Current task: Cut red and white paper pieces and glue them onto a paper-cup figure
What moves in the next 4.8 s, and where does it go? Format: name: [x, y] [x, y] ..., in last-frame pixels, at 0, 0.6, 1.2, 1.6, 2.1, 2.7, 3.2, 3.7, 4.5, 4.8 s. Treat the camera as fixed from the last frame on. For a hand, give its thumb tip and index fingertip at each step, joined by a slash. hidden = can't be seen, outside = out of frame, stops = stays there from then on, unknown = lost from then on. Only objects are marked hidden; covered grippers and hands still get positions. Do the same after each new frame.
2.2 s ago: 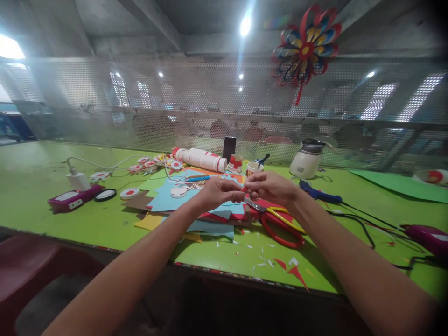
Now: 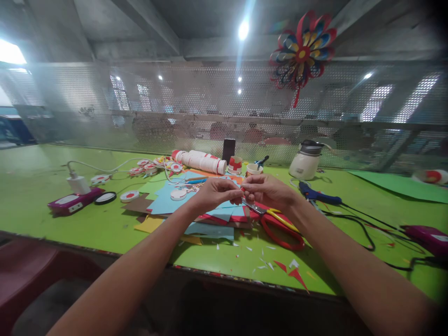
small red and white paper piece: [240, 189] [239, 188] [237, 185] [235, 185] [234, 180] [233, 179] [223, 164] [219, 164] [228, 172] [229, 172]
red and yellow handled scissors: [269, 218] [269, 218] [269, 218] [269, 218] [269, 218] [267, 217] [270, 214] [260, 197] [262, 203] [264, 204]
left hand: [245, 194]/[242, 200] [244, 194]/[242, 199] [237, 182]/[238, 192] [241, 187]/[238, 194] [237, 185]/[232, 191] [233, 180]/[231, 187] [222, 167]/[223, 173] [218, 165]/[218, 169] [229, 172]/[231, 177] [229, 173]/[230, 178]
right hand: [245, 188]/[245, 189] [243, 188]/[243, 189] [237, 185]/[240, 188] [237, 185]/[238, 189] [238, 178]/[237, 182] [283, 227]/[267, 215] [277, 219]/[271, 213] [260, 206]/[249, 202] [262, 210]/[248, 209] [261, 210]/[251, 213]

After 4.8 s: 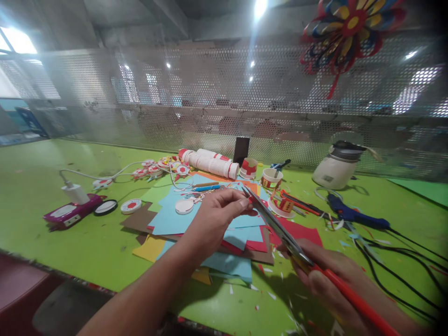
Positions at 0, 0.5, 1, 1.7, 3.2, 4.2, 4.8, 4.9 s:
small red and white paper piece: [251, 200] [250, 201] [252, 201] [252, 203] [240, 194] [266, 229] [261, 231] [262, 232]
left hand: [252, 202]/[252, 209] [251, 202]/[250, 209] [249, 205]/[250, 210] [252, 205]/[254, 212] [239, 195]/[242, 197] [275, 234]/[268, 241] [264, 233]/[258, 240] [264, 235]/[259, 242]
right hand: [303, 271]/[279, 258] [297, 268]/[280, 262] [306, 267]/[286, 268] [302, 267]/[291, 278] [307, 264]/[308, 257] [268, 228]/[268, 231] [266, 235]/[264, 236] [268, 238]/[265, 238]

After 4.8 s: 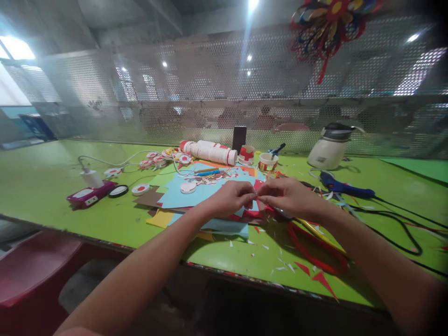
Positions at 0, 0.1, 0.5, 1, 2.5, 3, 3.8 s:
small red and white paper piece: [255, 196] [256, 197] [261, 192] [262, 191] [262, 191] [262, 191] [265, 183]
round white and red paper figure piece: [188, 187] [188, 187] [188, 187] [185, 188] [259, 202] [257, 198] [260, 192]
left hand: [257, 197]/[253, 204] [257, 199]/[254, 205] [243, 175]/[242, 182] [191, 187]/[186, 182] [265, 212]/[259, 179] [263, 209]/[259, 179] [254, 186]/[265, 186]
right hand: [259, 198]/[258, 201] [261, 201]/[259, 203] [264, 195]/[265, 197] [264, 191]/[265, 192] [263, 190]/[264, 195] [260, 191]/[266, 197] [262, 184]/[267, 187]

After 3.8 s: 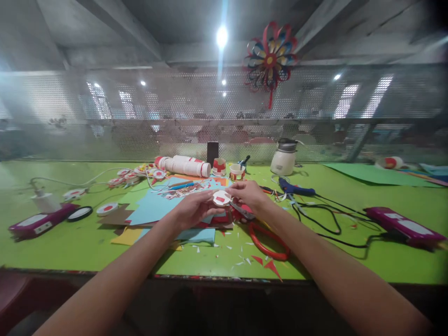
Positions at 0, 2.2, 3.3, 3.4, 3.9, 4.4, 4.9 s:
round white and red paper figure piece: [221, 198] [205, 190] [203, 195] [203, 196] stops
blue hot glue gun: [293, 189] [316, 138] [236, 190] stops
left hand: [216, 193]/[226, 192] [202, 183]/[210, 183] [204, 184]/[207, 190] [204, 184]/[208, 190] [206, 184]/[209, 192] [208, 186]/[212, 195] [209, 186]/[212, 195]
right hand: [224, 191]/[229, 194] [304, 137]/[303, 140] [234, 197]/[238, 207] [234, 198]/[239, 208] [233, 198]/[238, 207] [232, 197]/[242, 209] [233, 196]/[243, 209]

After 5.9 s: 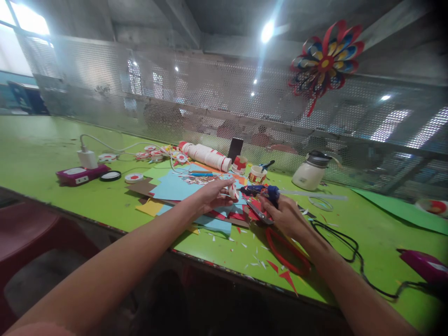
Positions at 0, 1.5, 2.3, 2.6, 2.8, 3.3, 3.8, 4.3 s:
blue hot glue gun: [264, 191] [267, 190] [265, 191] [266, 191] [269, 189] [310, 181] [286, 198] [289, 200]
left hand: [235, 180]/[236, 188] [233, 181]/[235, 188] [235, 181]/[235, 188] [234, 180]/[235, 187] [233, 180]/[234, 186] [228, 173]/[230, 179] [227, 173]/[229, 180] [234, 178]/[237, 182]
right hand: [259, 197]/[269, 211] [261, 194]/[268, 211] [260, 196]/[267, 211] [260, 195]/[269, 210] [263, 194]/[269, 210] [298, 188]/[304, 187] [289, 202]/[292, 199] [253, 181]/[252, 187]

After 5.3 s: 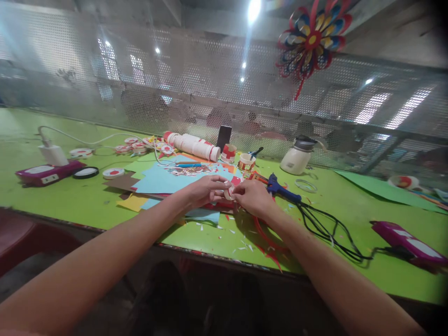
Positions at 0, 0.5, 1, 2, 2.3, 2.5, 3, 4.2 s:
left hand: [234, 186]/[232, 185] [230, 181]/[230, 187] stops
right hand: [235, 195]/[231, 198] [239, 190]/[234, 194] [234, 191]/[230, 192] [234, 186]/[234, 187] [233, 187]/[231, 189] [233, 187]/[232, 189] [236, 185]/[234, 187] [237, 186]/[235, 190]

